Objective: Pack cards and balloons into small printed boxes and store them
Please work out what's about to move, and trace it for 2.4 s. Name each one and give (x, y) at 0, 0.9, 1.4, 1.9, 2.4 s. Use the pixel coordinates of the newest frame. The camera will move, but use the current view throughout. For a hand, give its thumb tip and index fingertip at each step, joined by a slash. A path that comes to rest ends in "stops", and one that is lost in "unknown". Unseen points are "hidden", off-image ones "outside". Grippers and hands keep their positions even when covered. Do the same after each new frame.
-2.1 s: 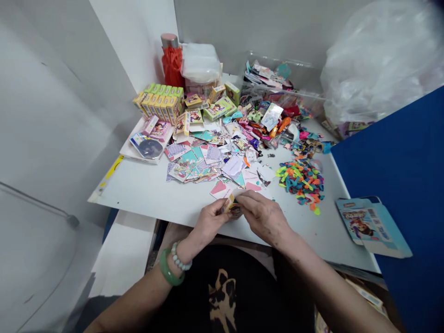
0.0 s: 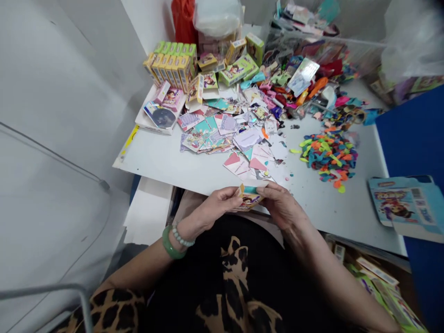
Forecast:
yellow printed box: (248, 197) (242, 215) (245, 221) (249, 225) (248, 226)
left hand: (246, 198)/(249, 194) (245, 206)/(250, 211) (244, 199)/(246, 200) (252, 209)/(256, 212) (250, 212)/(255, 213)

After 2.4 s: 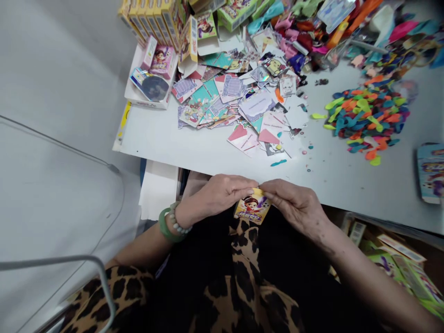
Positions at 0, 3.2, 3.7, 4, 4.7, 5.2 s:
green printed box: (236, 9) (236, 9) (226, 21) (233, 58) (250, 160) (226, 143)
left hand: (255, 191)/(261, 192) (227, 141)/(231, 147) (227, 142)/(231, 149) (221, 135)/(222, 125) (252, 167)/(252, 160) (229, 147)/(226, 141)
right hand: (265, 194)/(254, 194) (260, 34)/(257, 15) (234, 39)/(227, 30) unknown

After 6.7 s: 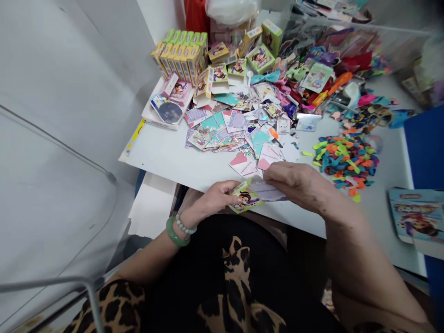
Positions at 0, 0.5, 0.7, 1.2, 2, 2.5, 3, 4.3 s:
green printed box: (244, 197) (234, 183) (238, 183) (233, 181) (246, 184) (255, 183) (264, 184) (278, 189)
small white printed card: hidden (270, 175) (267, 170) (285, 158) (281, 165) hidden hidden hidden
left hand: (248, 203)/(248, 194) (234, 187)/(231, 179) (237, 186)/(234, 178) (234, 183)/(231, 176) (245, 188)/(242, 179) (255, 188)/(252, 178) (261, 189)/(258, 180) (274, 195)/(274, 185)
right hand: (269, 179)/(271, 192) (280, 175)/(275, 175) (266, 175)/(265, 171) (295, 160)/(296, 156) (289, 164)/(287, 165) (321, 177)/(313, 170) (333, 190)/(329, 185) unknown

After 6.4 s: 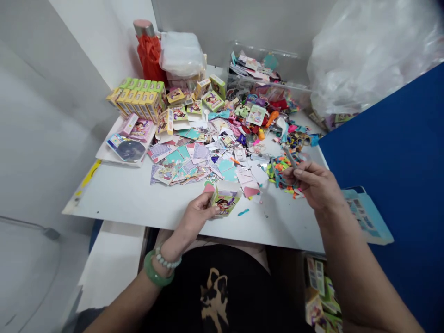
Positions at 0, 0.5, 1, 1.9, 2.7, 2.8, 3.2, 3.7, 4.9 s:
green printed box: (225, 201) (231, 213) (235, 212) (229, 213) (228, 200) (226, 200) (227, 203) (226, 211) (233, 217)
long silver hair clip: (292, 160) (271, 192) (266, 204) hidden (242, 183) (240, 183) (236, 186) (235, 205) (247, 212)
left hand: (223, 207)/(222, 195) (229, 219)/(227, 207) (232, 219)/(232, 206) (230, 218)/(231, 207) (228, 203)/(224, 193) (226, 202)/(222, 194) (226, 207)/(224, 196) (225, 217)/(225, 204) (231, 225)/(233, 211)
right hand: (292, 170)/(298, 171) (280, 205)/(277, 206) (279, 197)/(270, 201) (237, 206)/(229, 207) (267, 154)/(267, 154) (268, 153)/(269, 154) (244, 184)/(244, 183) (234, 204)/(227, 208) (249, 207)/(240, 216)

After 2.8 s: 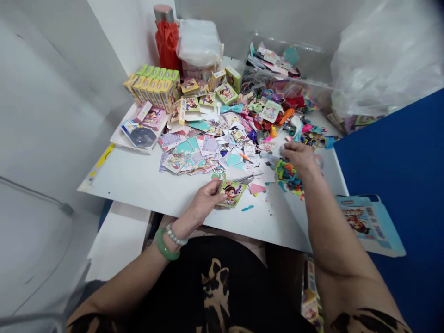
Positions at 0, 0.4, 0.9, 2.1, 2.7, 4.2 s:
green printed box: (231, 193) (232, 196) (231, 204) (237, 211) (233, 211) (232, 220)
long silver hair clip: (248, 179) (243, 181) (240, 199) (251, 207) hidden hidden
left hand: (232, 196)/(228, 188) (231, 200)/(229, 190) (229, 210)/(230, 197) (235, 218)/(238, 205) stops
right hand: (279, 152)/(279, 153) (252, 179)/(251, 178) (239, 197)/(232, 201) (255, 203)/(244, 211) (244, 205)/(235, 211) (242, 204)/(243, 209)

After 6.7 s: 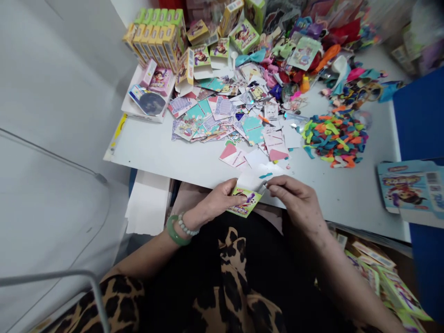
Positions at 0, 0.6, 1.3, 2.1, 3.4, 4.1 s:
green printed box: (245, 200) (244, 202) (238, 204) (239, 208) hidden hidden
left hand: (253, 201)/(250, 189) (251, 201)/(251, 191) (240, 189)/(240, 187) (241, 194)/(245, 194) (246, 178)/(247, 175) (212, 164)/(212, 166)
right hand: (270, 185)/(267, 187) (268, 187)/(268, 188) (248, 192)/(242, 190) (245, 195)/(246, 198) unknown

